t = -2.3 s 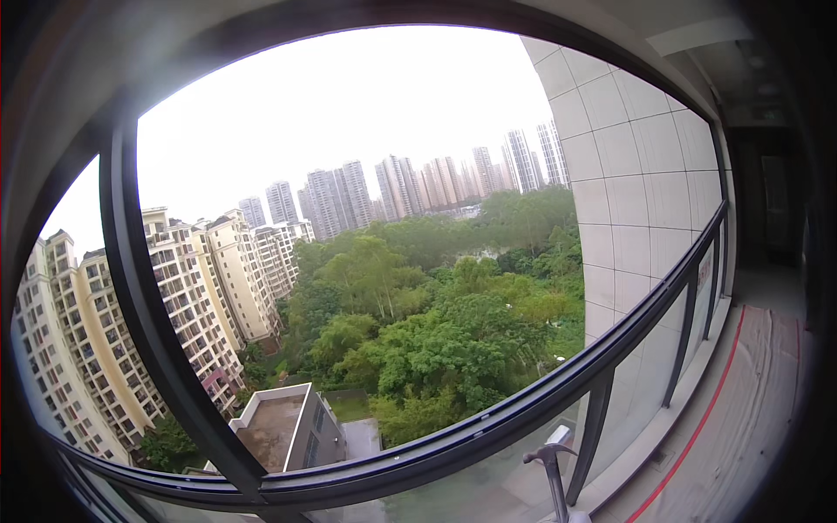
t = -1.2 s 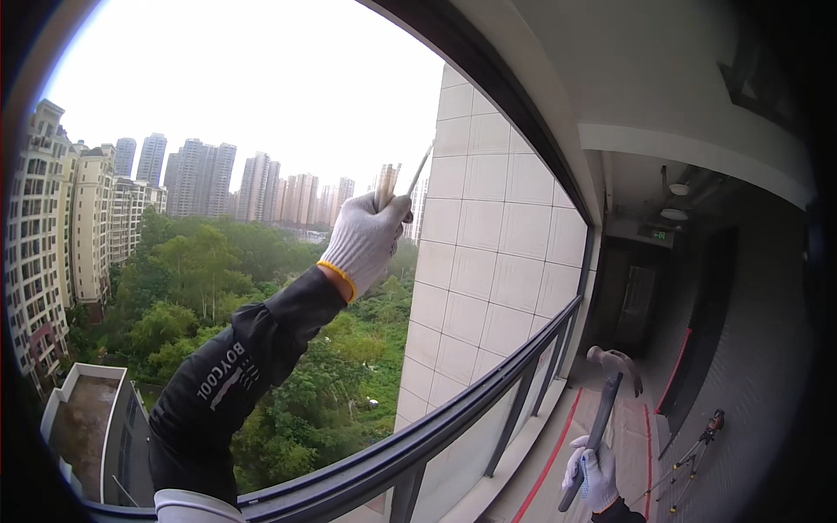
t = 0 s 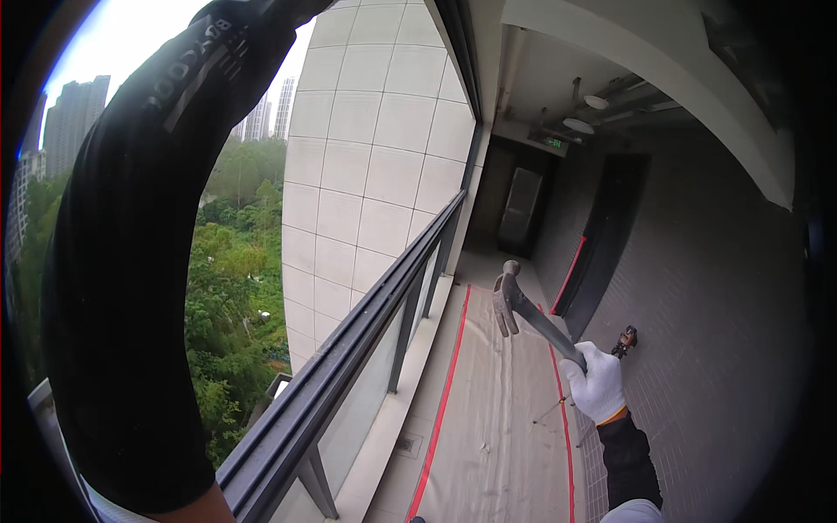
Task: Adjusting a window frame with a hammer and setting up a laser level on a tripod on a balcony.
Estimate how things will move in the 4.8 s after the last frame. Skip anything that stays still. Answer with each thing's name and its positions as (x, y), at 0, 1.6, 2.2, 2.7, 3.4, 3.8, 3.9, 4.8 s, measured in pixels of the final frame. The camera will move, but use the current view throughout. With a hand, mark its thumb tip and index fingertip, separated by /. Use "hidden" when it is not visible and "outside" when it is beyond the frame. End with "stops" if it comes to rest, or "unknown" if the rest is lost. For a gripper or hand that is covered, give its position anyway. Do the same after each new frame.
claw hammer: (543, 326) (513, 238) (498, 227) (473, 177) outside outside outside outside
right hand: (559, 363)/(572, 355) (527, 266)/(532, 271) (514, 259)/(522, 261) (507, 209)/(514, 205) (510, 7)/(534, 8) outside outside outside

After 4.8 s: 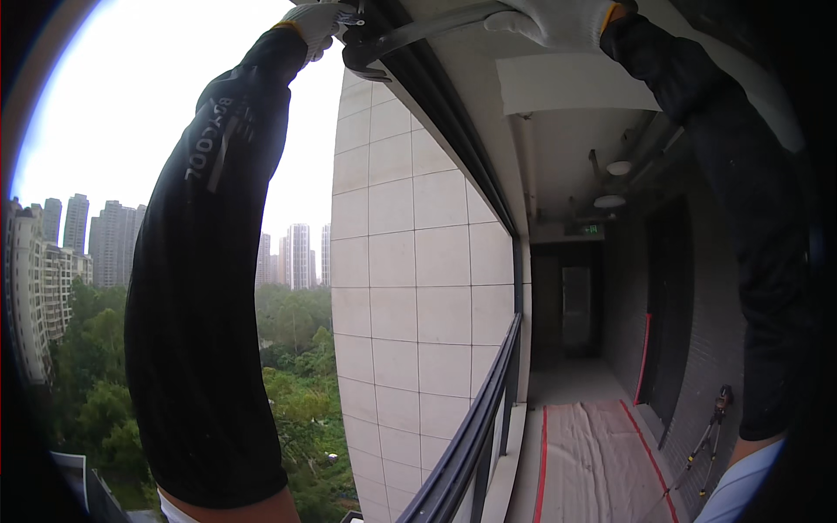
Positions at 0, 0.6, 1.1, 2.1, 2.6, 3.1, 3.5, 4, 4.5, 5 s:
claw hammer: (421, 29) (419, 28) (417, 44) (428, 10) (422, 47) (424, 28) (571, 292) (638, 364) (622, 347) (601, 325)
bunch of white wall anchors: hidden (417, 295) (587, 493) (569, 485) (571, 488) (576, 484) (589, 412) (627, 402) (599, 383) (578, 362)
white wall anchor with screw: hidden hidden hidden hidden hidden hidden hidden hidden (615, 388) (592, 356)
left hand: (344, 10)/(343, 24) (451, 306)/(437, 333) (581, 503)/(568, 498) (567, 493)/(556, 489) (568, 499)/(555, 495) (576, 494)/(561, 494) (593, 411)/(593, 432) (631, 398)/(635, 416) (607, 389)/(602, 403) (582, 366)/(577, 373)
right hand: (496, 20)/(519, 4) (503, 18)/outside (490, 24)/(511, 1) (486, 26)/(508, 7) (483, 25)/(505, 5) (493, 30)/(516, 12) (592, 332)/(610, 339) (639, 395)/(643, 402) (621, 367)/(622, 371) (599, 343)/(603, 348)

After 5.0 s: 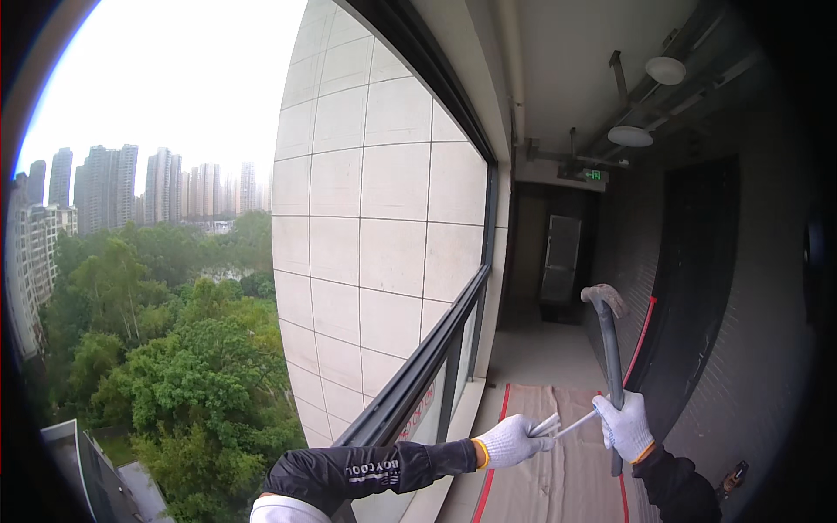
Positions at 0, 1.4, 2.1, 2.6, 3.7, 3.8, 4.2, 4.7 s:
claw hammer: (613, 360) (563, 228) (553, 225) (468, 94) (425, 17) (416, 24) (423, 11) (397, 28)
bunch of white wall anchors: (545, 425) (373, 8) outside hidden hidden hidden hidden (378, 171)
white wall anchor with screw: (575, 424) (373, 12) (373, 4) (382, 12) (378, 8) (372, 11) stops
left hand: (549, 438)/(535, 445) (379, 23)/(378, 25) (377, 8)/(374, 12) outside/(382, 6) outside/(375, 1) outside outside/(365, 4) (394, 164)/(411, 185)
right hand: (599, 399)/(605, 413) (580, 265)/(575, 290) (569, 261)/(567, 287) (527, 114)/(551, 104) (478, 21)/(509, 8) (472, 21)/(501, 6) (473, 15)/(505, 3) (456, 22)/(485, 3)

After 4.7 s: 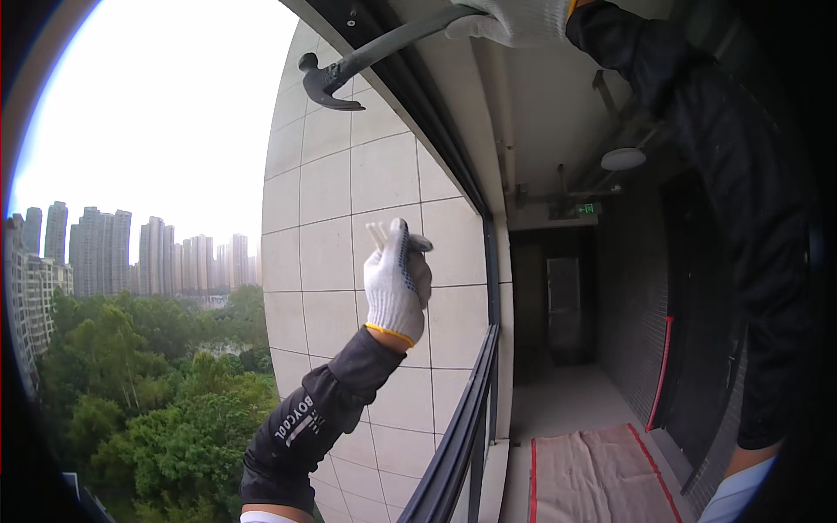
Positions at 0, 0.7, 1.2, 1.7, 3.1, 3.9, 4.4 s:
claw hammer: (390, 43) (414, 36) (407, 56) (399, 31) (418, 20) (426, 80) (606, 401)
bunch of white wall anchors: (378, 235) (564, 486) (566, 483) (565, 485) (574, 483) (575, 468) (591, 437)
left hand: (399, 224)/(423, 249) (570, 486)/(552, 489) (571, 484)/(552, 488) (570, 486)/(552, 489) (576, 486)/(558, 490) (580, 473)/(569, 484) (598, 434)/(598, 457)
right hand: (464, 28)/(493, 8) (479, 34)/(510, 25) (471, 42)/(500, 28) (468, 32)/(501, 22) (469, 31)/(501, 24) (486, 95)/(512, 86) (603, 432)/(602, 439)

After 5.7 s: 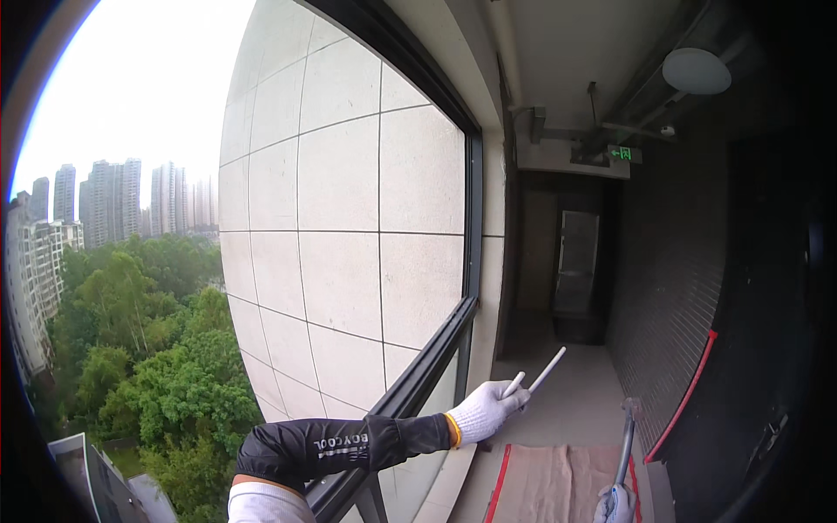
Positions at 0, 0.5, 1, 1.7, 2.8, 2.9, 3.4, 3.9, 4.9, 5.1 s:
claw hammer: (626, 452) (596, 377) (585, 374) (489, 140) (377, 33) (391, 14) (385, 15) (375, 21) outside (382, 25)
bunch of white wall anchors: (514, 384) (315, 23) (318, 10) hidden hidden hidden (287, 10) (498, 354) (511, 411) (511, 412)
white wall anchor with screw: (547, 370) (330, 16) (325, 7) (320, 15) (325, 17) (326, 15) (328, 4) stops
left hand: (522, 391)/(516, 407) (332, 30)/(335, 47) (325, 18)/(324, 27) outside/(338, 9) outside/(338, 4) (333, 1)/(345, 8) (297, 16)/(312, 21) (501, 353)/(492, 359) (506, 412)/(502, 413) (506, 413)/(503, 413)
right hand: (620, 476)/(604, 487) (600, 407)/(592, 419) (585, 406)/(576, 416) (535, 180)/(563, 181) (427, 20)/(461, 1) (434, 16)/outside (425, 7)/outside (424, 9)/outside (428, 2)/outside (431, 10)/outside

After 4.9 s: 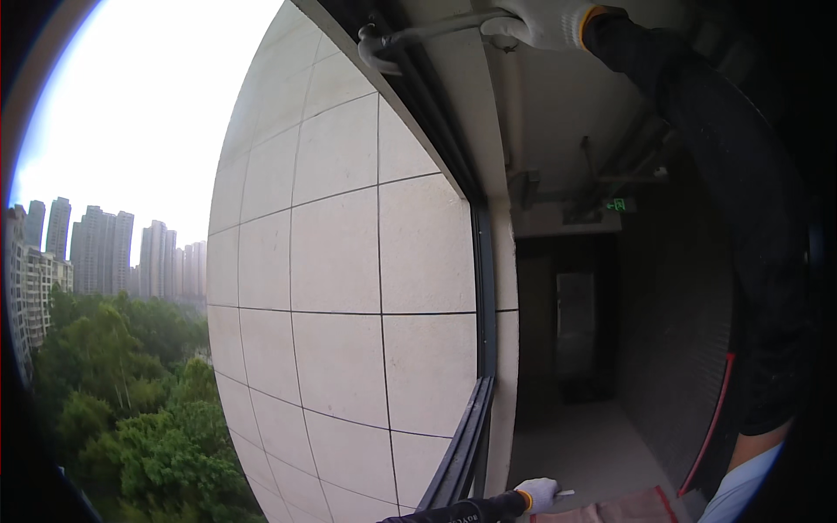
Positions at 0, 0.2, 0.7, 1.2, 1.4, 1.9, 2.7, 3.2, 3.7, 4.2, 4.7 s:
claw hammer: (432, 29) (429, 60) (433, 36) (431, 26) (433, 56) (426, 36) (596, 391) (608, 433) (618, 421) (615, 405) (603, 362)
bunch of white wall anchors: (565, 493) (565, 493) (567, 495) (570, 500) (569, 501) (566, 503) (581, 444) (576, 452) (573, 458) (570, 435) (481, 212)
white wall anchor with screw: hidden hidden hidden hidden hidden hidden hidden hidden (586, 465) (585, 431) (488, 204)
left hand: (560, 496)/(554, 497) (561, 497)/(555, 497) (562, 498)/(556, 498) (560, 503)/(557, 502) (556, 504)/(557, 502) (555, 507)/(555, 505) (587, 443)/(591, 463) (595, 457)/(592, 476) (582, 462)/(577, 476) (572, 438)/(567, 445) (489, 216)/(489, 226)
right hand: (490, 35)/(513, 21) (494, 44)/(514, 24) (489, 36)/(513, 20) (482, 31)/(510, 17) (493, 42)/(516, 26) (481, 37)/(512, 26) (590, 419)/(591, 427) (596, 458)/(595, 464) (603, 447)/(601, 451) (602, 424)/(599, 428) (606, 377)/(597, 387)

